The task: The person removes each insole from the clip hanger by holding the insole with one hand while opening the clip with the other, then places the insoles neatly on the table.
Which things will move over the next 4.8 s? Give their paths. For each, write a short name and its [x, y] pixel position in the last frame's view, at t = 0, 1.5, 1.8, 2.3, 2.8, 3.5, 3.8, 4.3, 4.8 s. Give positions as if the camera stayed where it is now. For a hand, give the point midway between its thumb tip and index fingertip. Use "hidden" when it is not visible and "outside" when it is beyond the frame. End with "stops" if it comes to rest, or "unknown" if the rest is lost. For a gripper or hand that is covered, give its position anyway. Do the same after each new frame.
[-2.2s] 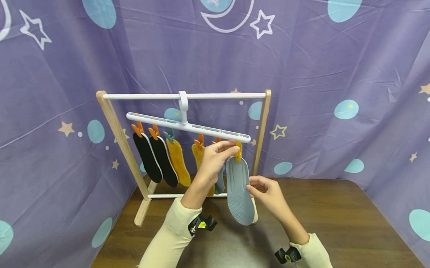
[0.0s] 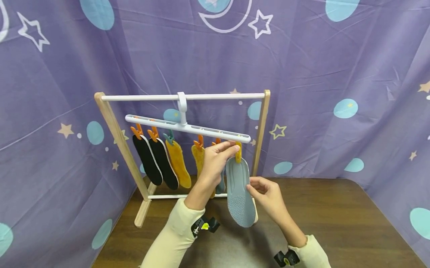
grey insole: [240, 191] [239, 193] [239, 192] [239, 193] [239, 193] [240, 194] [240, 194] [241, 196] [246, 199]
right hand: [241, 185] [240, 185] [241, 185] [241, 185] [241, 186] [242, 186] [241, 187] [242, 189] [247, 191]

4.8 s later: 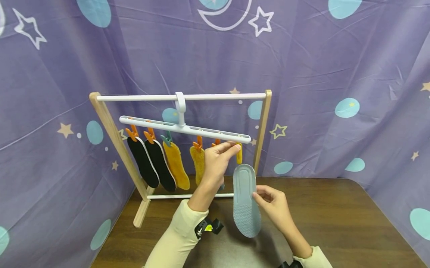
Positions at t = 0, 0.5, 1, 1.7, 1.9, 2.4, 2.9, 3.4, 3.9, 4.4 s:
grey insole: [246, 200] [256, 201] [267, 203] [276, 202] [277, 202] [279, 206] [279, 209] [280, 211] stops
right hand: [247, 192] [257, 193] [268, 193] [276, 191] [277, 191] [279, 194] [279, 197] [279, 200] stops

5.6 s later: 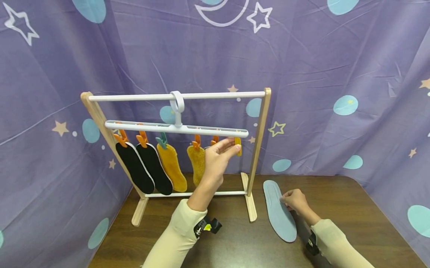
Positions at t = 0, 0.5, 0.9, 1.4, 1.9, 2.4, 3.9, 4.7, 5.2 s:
yellow clip: [239, 147] [238, 147] [238, 148] [238, 148] [237, 149] [238, 149] [243, 145] [244, 133] [244, 133]
left hand: [233, 142] [233, 143] [233, 143] [233, 143] [233, 144] [233, 144] [234, 143] [209, 140] [214, 137]
right hand: [277, 201] [278, 202] [278, 202] [278, 202] [278, 202] [278, 203] [279, 203] [278, 192] [263, 170]

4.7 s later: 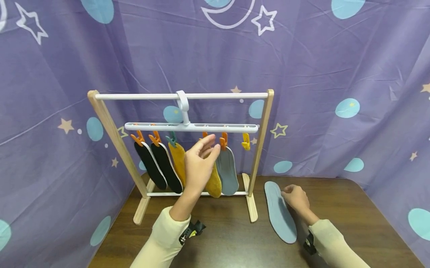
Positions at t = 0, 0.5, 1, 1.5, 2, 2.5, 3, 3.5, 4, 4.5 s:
grey insole: [227, 170] [227, 170] [227, 170] [227, 170] [234, 166] [234, 169] [233, 177] stops
orange clip: [224, 141] [224, 141] [224, 141] [224, 141] [230, 133] [230, 138] [230, 142] stops
left hand: [212, 140] [217, 137] [218, 134] [220, 129] [220, 130] [220, 133] [220, 135] stops
right hand: [279, 192] [265, 171] [246, 163] [236, 154] [229, 160] [230, 163] [231, 167] [233, 169] stops

